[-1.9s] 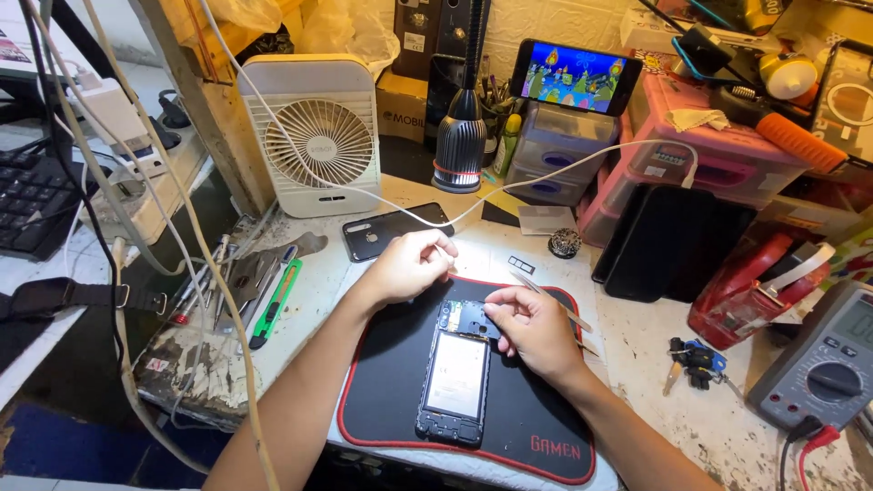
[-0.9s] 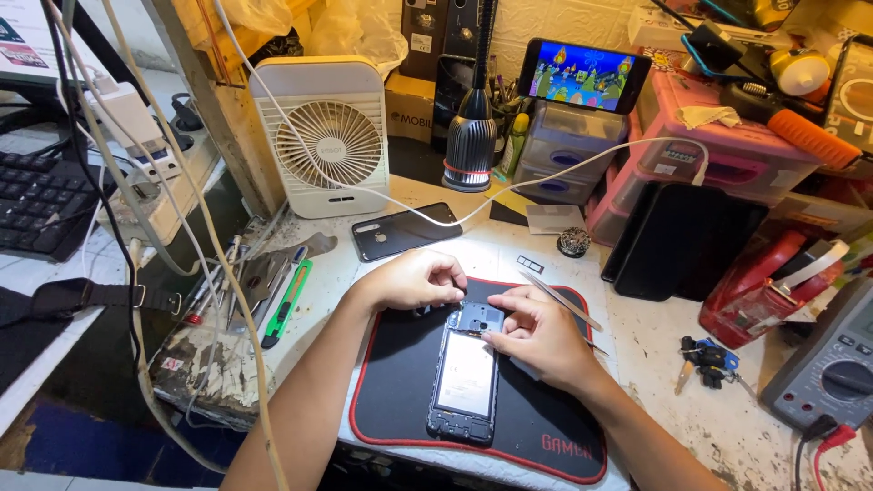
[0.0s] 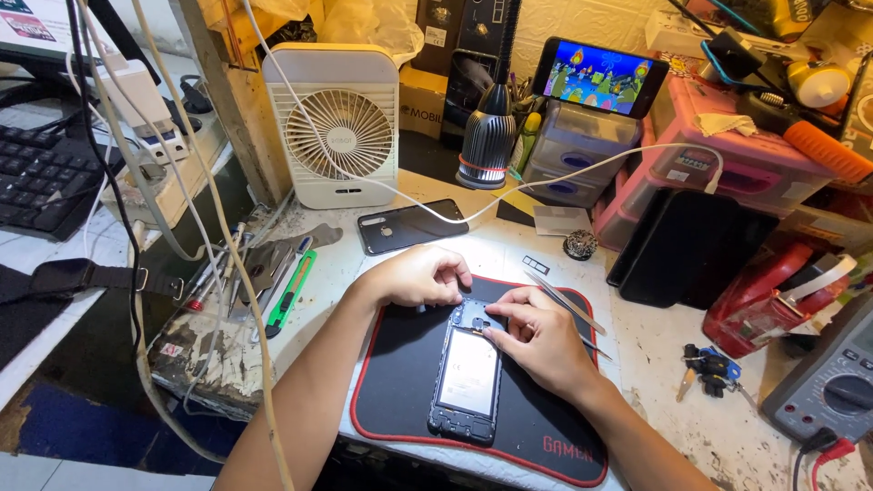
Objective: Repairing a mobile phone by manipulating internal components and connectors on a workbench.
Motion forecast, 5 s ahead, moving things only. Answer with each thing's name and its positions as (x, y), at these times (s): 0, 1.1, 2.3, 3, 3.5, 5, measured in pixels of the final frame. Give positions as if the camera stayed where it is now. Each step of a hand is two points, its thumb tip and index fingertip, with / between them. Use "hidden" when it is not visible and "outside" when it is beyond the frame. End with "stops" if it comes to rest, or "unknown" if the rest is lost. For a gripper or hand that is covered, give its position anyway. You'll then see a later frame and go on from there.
silver precision screwdriver: (592, 346) (592, 346) (592, 346) (592, 346) (558, 318) (521, 262)
left hand: (455, 304)/(465, 292) (457, 303)/(465, 290) (470, 314)/(467, 295) (484, 319)/(483, 313) (473, 287)/(489, 293) (450, 251)/(459, 262)
right hand: (494, 330)/(487, 306) (513, 316)/(495, 301) (522, 320)/(498, 314) (518, 333)/(496, 340) (569, 317)/(566, 318) (512, 263)/(538, 246)

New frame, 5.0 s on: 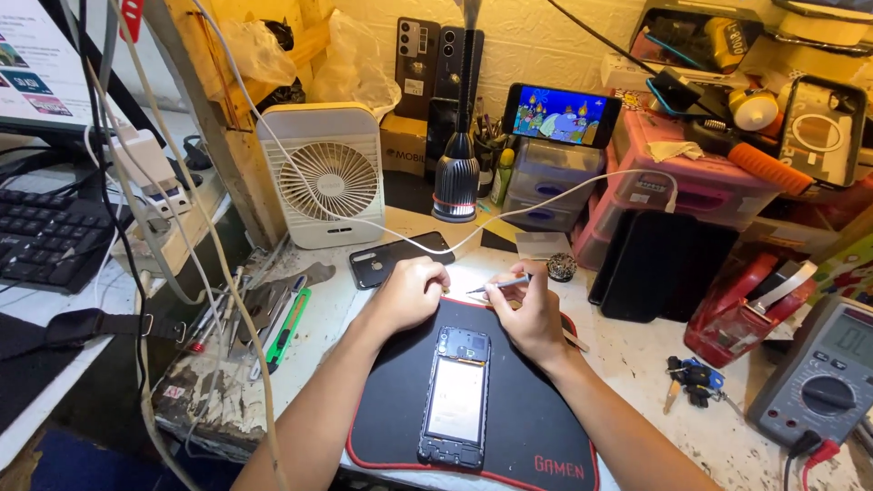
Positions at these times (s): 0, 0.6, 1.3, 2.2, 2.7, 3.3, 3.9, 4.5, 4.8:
silver precision screwdriver: (502, 285) (506, 284) (513, 288) (509, 291) (508, 291) (508, 291) (509, 291) (502, 316) (499, 327)
left hand: (434, 280)/(444, 290) (439, 282)/(446, 287) (468, 302)/(469, 299) (466, 301)/(468, 299) (465, 302)/(469, 300) (464, 309)/(467, 298) (464, 303)/(463, 300) (445, 285)/(459, 266) (446, 284)/(457, 270)
right hand: (494, 287)/(516, 269) (496, 288)/(521, 269) (498, 292)/(531, 271) (499, 294)/(529, 274) (496, 294)/(525, 275) (498, 295)/(527, 274) (497, 295)/(526, 270) (487, 320)/(505, 287) (483, 335)/(496, 296)

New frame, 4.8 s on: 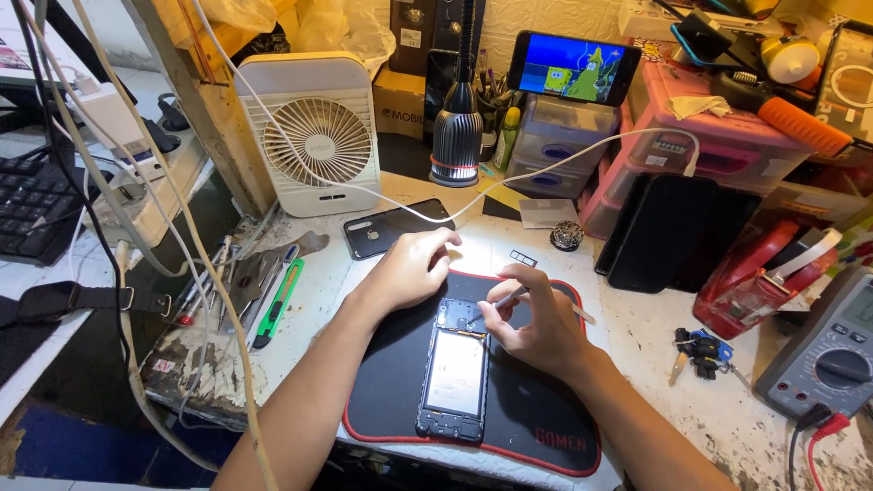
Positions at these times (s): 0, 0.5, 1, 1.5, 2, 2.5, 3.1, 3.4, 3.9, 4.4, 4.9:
opened smartphone: (456, 371) (456, 371) (456, 371) (456, 371) (456, 371) (456, 371) (456, 371) (456, 371) (456, 371) (459, 373) (482, 374)
black motherboard cover plate: (462, 316) (462, 316) (462, 316) (462, 316) (462, 316) (462, 316) (462, 316) (462, 316) (462, 316) (474, 323) (511, 332)
silver precision screwdriver: (502, 303) (492, 305) (463, 291) (463, 295) (459, 298) (462, 292) (458, 301) (466, 296) (487, 296) (537, 269) (529, 254)
left hand: (445, 257)/(457, 241) (445, 258)/(456, 242) (461, 282)/(456, 283) (468, 320)/(457, 303) (457, 313)/(441, 306) (462, 317)/(455, 301) (449, 320)/(445, 303) (450, 322)/(446, 300) (455, 310)/(456, 299) (460, 296)/(460, 294) (439, 252)/(439, 257)
right hand: (484, 310)/(499, 270) (479, 315)/(484, 276) (444, 316)/(440, 272) (457, 320)/(442, 279) (457, 311)/(436, 272) (456, 309)/(453, 271) (453, 316)/(443, 277) (462, 314)/(451, 275) (472, 313)/(470, 271) (517, 270)/(545, 241) (515, 259)/(541, 238)

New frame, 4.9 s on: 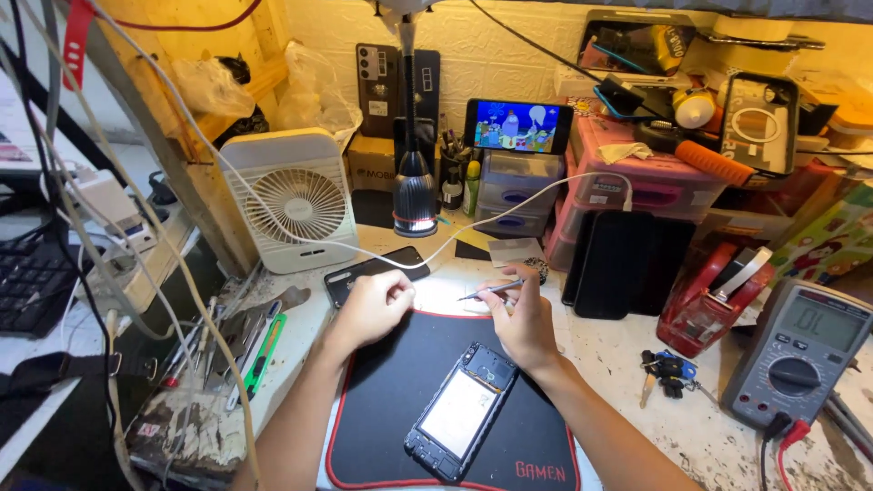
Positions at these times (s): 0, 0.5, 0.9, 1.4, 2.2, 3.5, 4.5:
silver precision screwdriver: (492, 289) (462, 293) (449, 292) (454, 291) (471, 292) (470, 293) (480, 283)
left hand: (412, 294)/(412, 298) (399, 299)/(409, 308) (399, 300)/(408, 311) (404, 302)/(410, 305) (430, 306)/(433, 302) (429, 304)/(430, 303) (429, 292)/(432, 293)
right hand: (481, 294)/(501, 273) (456, 296)/(475, 281) (443, 301)/(459, 286) (447, 298)/(464, 284) (458, 299)/(482, 282) (456, 300)/(480, 285) (467, 294)/(501, 274)

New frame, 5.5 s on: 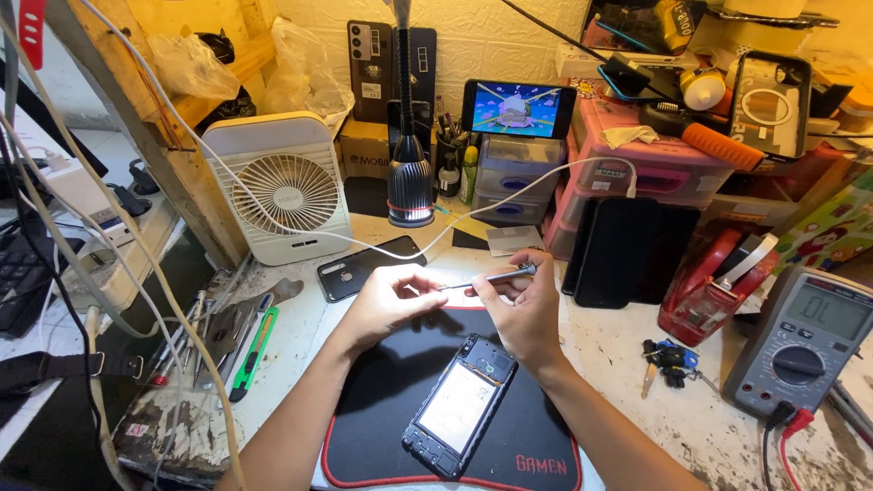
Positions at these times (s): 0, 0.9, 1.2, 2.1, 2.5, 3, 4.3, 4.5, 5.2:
opened smartphone: (460, 405) (461, 388) (450, 365) (446, 368) stops
silver precision screwdriver: (492, 278) (514, 277) (508, 290) (506, 293) (500, 298) (506, 298) (500, 297) stops
left hand: (447, 305)/(445, 295) (486, 417)/(486, 330) (479, 362)/(472, 291) (439, 322)/(443, 314) (441, 322)/(444, 314) (439, 323)/(443, 317) (441, 320)/(445, 315) (412, 297)/(416, 299) (419, 303)/(428, 299)
right hand: (472, 285)/(506, 261) (502, 288)/(515, 256) (496, 296)/(506, 267) (502, 305)/(497, 273) (497, 323)/(483, 286) (498, 308)/(497, 276) (490, 311)/(488, 274) (494, 316)/(492, 277) (487, 304)/(498, 270)

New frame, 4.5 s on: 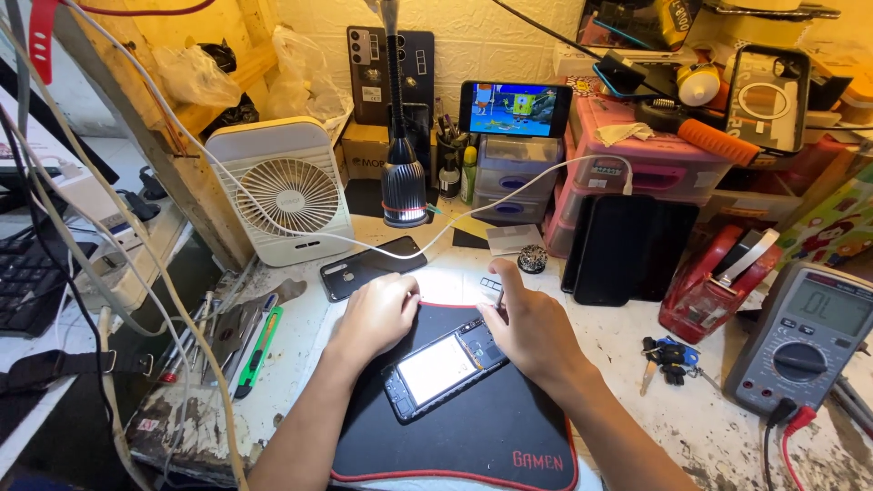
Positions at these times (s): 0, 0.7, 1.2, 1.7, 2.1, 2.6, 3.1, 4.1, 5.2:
silver precision screwdriver: (498, 297) (498, 293) (499, 292) (502, 288) (493, 294) (488, 294) (481, 300) (478, 305) (502, 296)
left hand: (412, 297)/(417, 298) (419, 302)/(428, 299) (425, 293)/(423, 298) (449, 304)/(444, 304) (458, 311)/(459, 312) (456, 312)/(455, 317) (447, 318)/(449, 319) (449, 310)/(454, 319) (452, 341)/(448, 335)
right hand: (492, 315)/(489, 276) (485, 302)/(495, 269) (486, 297)/(496, 265) (488, 293)/(504, 264) (480, 304)/(493, 274) (479, 305)/(489, 273) (477, 313)/(476, 279) (467, 322)/(467, 285) (501, 310)/(497, 275)

